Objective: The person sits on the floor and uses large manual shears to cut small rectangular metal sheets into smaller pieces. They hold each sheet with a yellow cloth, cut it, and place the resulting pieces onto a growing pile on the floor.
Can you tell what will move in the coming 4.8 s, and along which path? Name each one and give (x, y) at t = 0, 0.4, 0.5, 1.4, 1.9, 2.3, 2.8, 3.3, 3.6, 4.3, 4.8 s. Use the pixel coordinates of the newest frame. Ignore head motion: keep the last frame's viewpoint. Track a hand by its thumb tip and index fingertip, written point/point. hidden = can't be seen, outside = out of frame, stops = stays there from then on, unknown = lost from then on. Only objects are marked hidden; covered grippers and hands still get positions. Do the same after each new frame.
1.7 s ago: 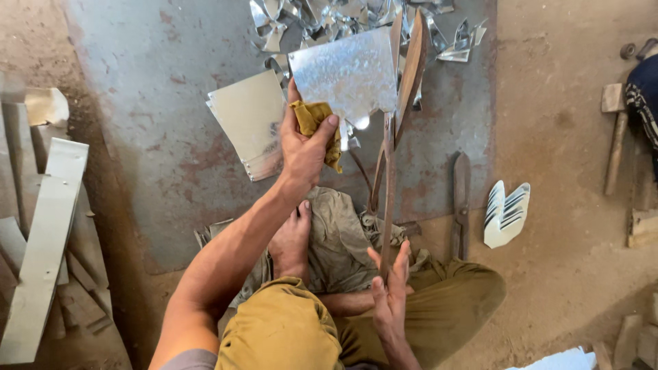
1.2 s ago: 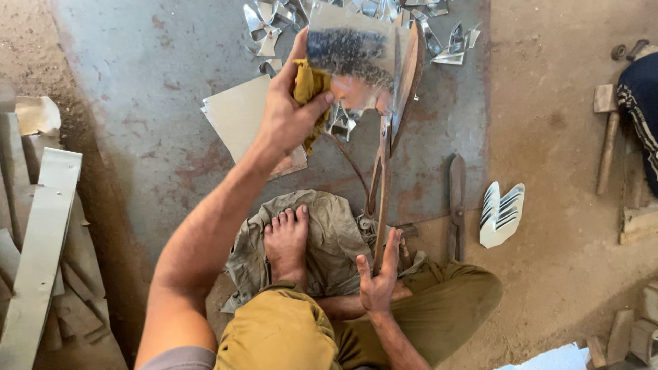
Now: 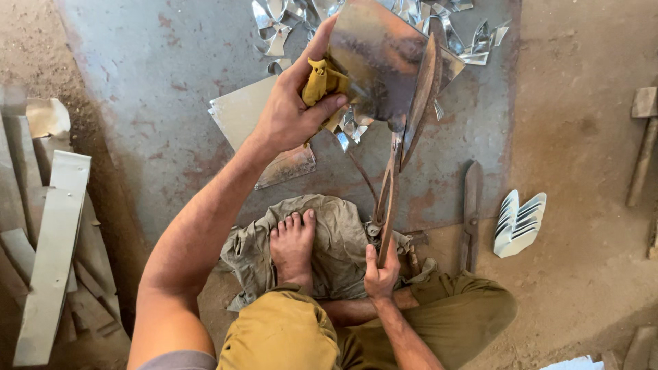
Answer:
shiny metal sheet with scalloped edge: (382, 64) (375, 65) (372, 70) (378, 89) (378, 89) (360, 111) (364, 111) (358, 118) (356, 121) (364, 97) (370, 78)
yellow cloth: (324, 87) (324, 81) (324, 88) (337, 111) (330, 110) (334, 159) (336, 158) (326, 159) (320, 160) (309, 110) (334, 55)
left hand: (343, 101)/(329, 24) (344, 100)/(329, 17) (345, 103)/(330, 20) (354, 97)/(333, 54) (353, 104)/(341, 70) (343, 145)/(310, 122) (345, 145)/(318, 121) (338, 149)/(312, 124) (332, 148)/(301, 114) (320, 113)/(305, 63) (339, 76)/(356, 25)
right hand: (370, 246)/(384, 226) (377, 256)/(404, 234) (378, 261)/(405, 238) (369, 252)/(393, 231) (370, 255)/(379, 234) (370, 255)/(409, 234) (365, 253)/(402, 230) (375, 253)/(377, 235) (372, 248)/(373, 231) (375, 254)/(374, 238) (375, 255)/(371, 244)

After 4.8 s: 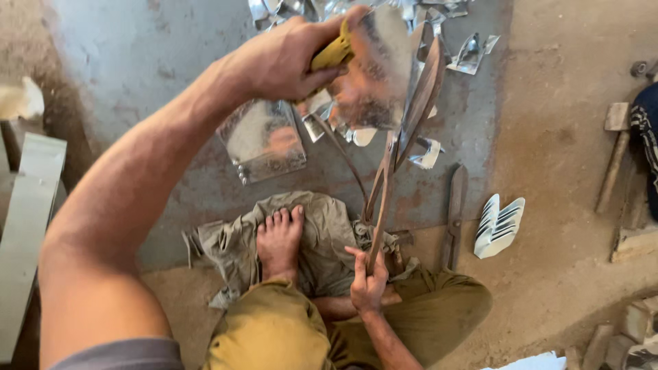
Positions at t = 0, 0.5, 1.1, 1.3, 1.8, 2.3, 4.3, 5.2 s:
shiny metal sheet with scalloped edge: (368, 77) (361, 66) (356, 75) (359, 68) (360, 75) (364, 78) hidden (374, 79)
yellow cloth: (333, 51) (292, 144) (296, 124) (255, 108) (299, 100) (305, 100) hidden (320, 98)
left hand: (337, 73)/(357, 23) (275, 114)/(298, 122) (313, 122)/(307, 119) (239, 90)/(264, 74) (296, 78)/(310, 80) (307, 76)/(310, 81) unknown
right hand: (362, 253)/(358, 242) (363, 254)/(371, 233) (363, 253)/(355, 247) (362, 254)/(354, 248) (361, 253)/(363, 239) (365, 294)/(377, 263) (360, 267)/(361, 247) (360, 256)/(367, 236)

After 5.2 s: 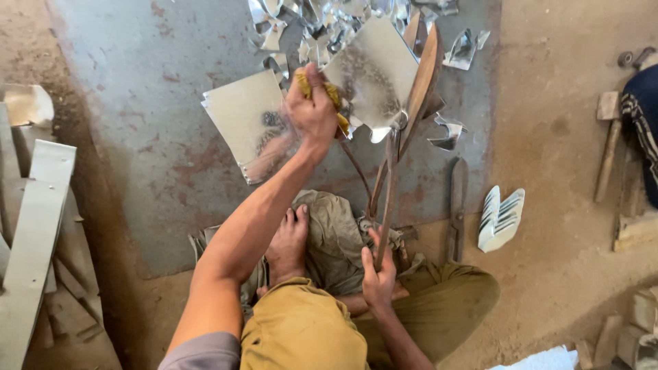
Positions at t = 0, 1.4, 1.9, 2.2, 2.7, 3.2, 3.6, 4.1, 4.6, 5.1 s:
large rusty metal shears: (395, 142) (397, 147) (398, 150) (400, 147) (404, 152) (396, 157) (391, 152) (397, 148) (393, 151) (393, 143)
shiny metal sheet with scalloped edge: (374, 74) (384, 72) (393, 82) (388, 126) (386, 98) (378, 109) (384, 85) (377, 126) (376, 131) (351, 81)
yellow cloth: (323, 95) (348, 21) (380, 43) (360, 149) (349, 77) (336, 106) (369, 53) (336, 127) (337, 127) (312, 62)
left hand: (314, 70)/(325, 86) (344, 9)/(342, 4) (389, 47)/(369, 47) (357, 113)/(363, 123) (365, 76)/(357, 84) (351, 92)/(348, 98) (376, 53)/(362, 37) (347, 119)/(347, 129) (348, 118)/(350, 120) (328, 55)/(312, 64)
right hand: (367, 251)/(373, 232) (365, 246)/(362, 235) (365, 254)/(366, 242) (368, 255)/(365, 242) (366, 258)/(377, 237) (360, 252)/(377, 229) (367, 239)/(384, 216) (364, 261)/(375, 239) (367, 232)/(389, 212) (352, 241)/(378, 218)

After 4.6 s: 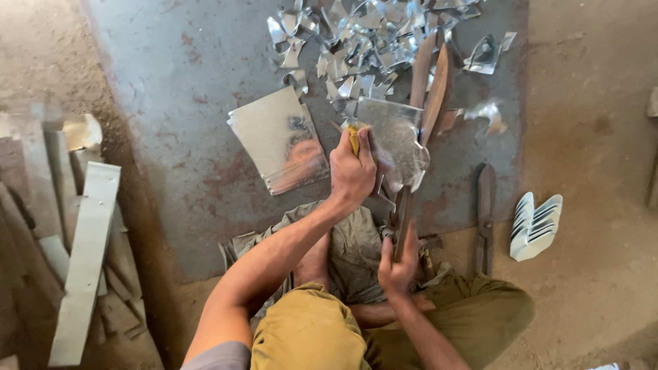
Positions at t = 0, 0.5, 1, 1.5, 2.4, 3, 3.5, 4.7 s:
shiny metal sheet with scalloped edge: (393, 142) (365, 96) (384, 100) (386, 101) (388, 100) (377, 96) (379, 106) (379, 110)
yellow cloth: (354, 140) (326, 80) (386, 57) (396, 55) (391, 65) (318, 97) (319, 100) (319, 103)
left hand: (364, 131)/(367, 132) (341, 74)/(327, 82) (398, 57)/(371, 58) (393, 55)/(378, 55) (400, 61)/(380, 58) (339, 75)/(341, 75) (344, 88)/(346, 85) (341, 86)/(339, 89)
right hand: (388, 241)/(410, 221) (373, 250)/(399, 227) (384, 286)/(381, 287) (386, 287)/(382, 288) (390, 240)/(402, 224) (388, 249)/(402, 225) (383, 253)/(402, 225) (386, 274)/(383, 269)

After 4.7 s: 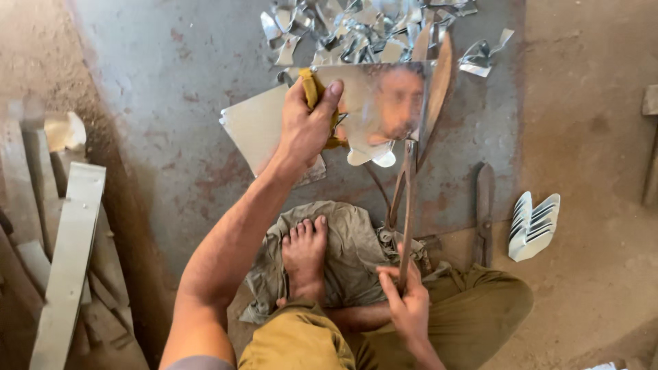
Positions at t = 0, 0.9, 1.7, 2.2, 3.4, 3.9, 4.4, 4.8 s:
shiny metal sheet with scalloped edge: (377, 108) (389, 108) (372, 114) (385, 100) (420, 75) (405, 74) (411, 93) (409, 104)
yellow cloth: (315, 101) (338, 129) (319, 129) (330, 72) (380, 28) (401, 27) (421, 26) (426, 38)
left hand: (338, 83)/(336, 86) (354, 97)/(349, 110) (335, 112)/(333, 128) (357, 69)/(345, 72) (407, 44)/(392, 29) unknown
right hand: (385, 278)/(382, 273) (395, 320)/(401, 293) (384, 278)/(383, 256) (379, 270)/(392, 241) (387, 255)/(398, 230) (384, 250)/(397, 228) (383, 266)/(392, 243) (382, 246)/(399, 222)

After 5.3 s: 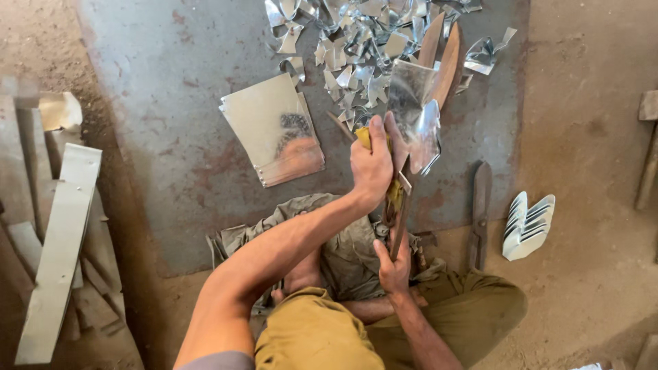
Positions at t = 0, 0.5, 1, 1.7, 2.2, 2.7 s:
shiny metal sheet with scalloped edge: (413, 118) (418, 119) (414, 121) (408, 143) stops
yellow cloth: (365, 139) (373, 139) (379, 126) (372, 148) stops
left hand: (376, 122)/(388, 143) (382, 119)/(391, 142) (394, 114)/(403, 110) (387, 136)/(394, 136) (387, 135)/(394, 138) (389, 136)/(393, 156)
right hand: (378, 242)/(397, 216) (379, 242)/(400, 215) (376, 245)/(395, 216) (378, 254)/(397, 225) (378, 250)/(373, 233) (381, 256)/(377, 246)

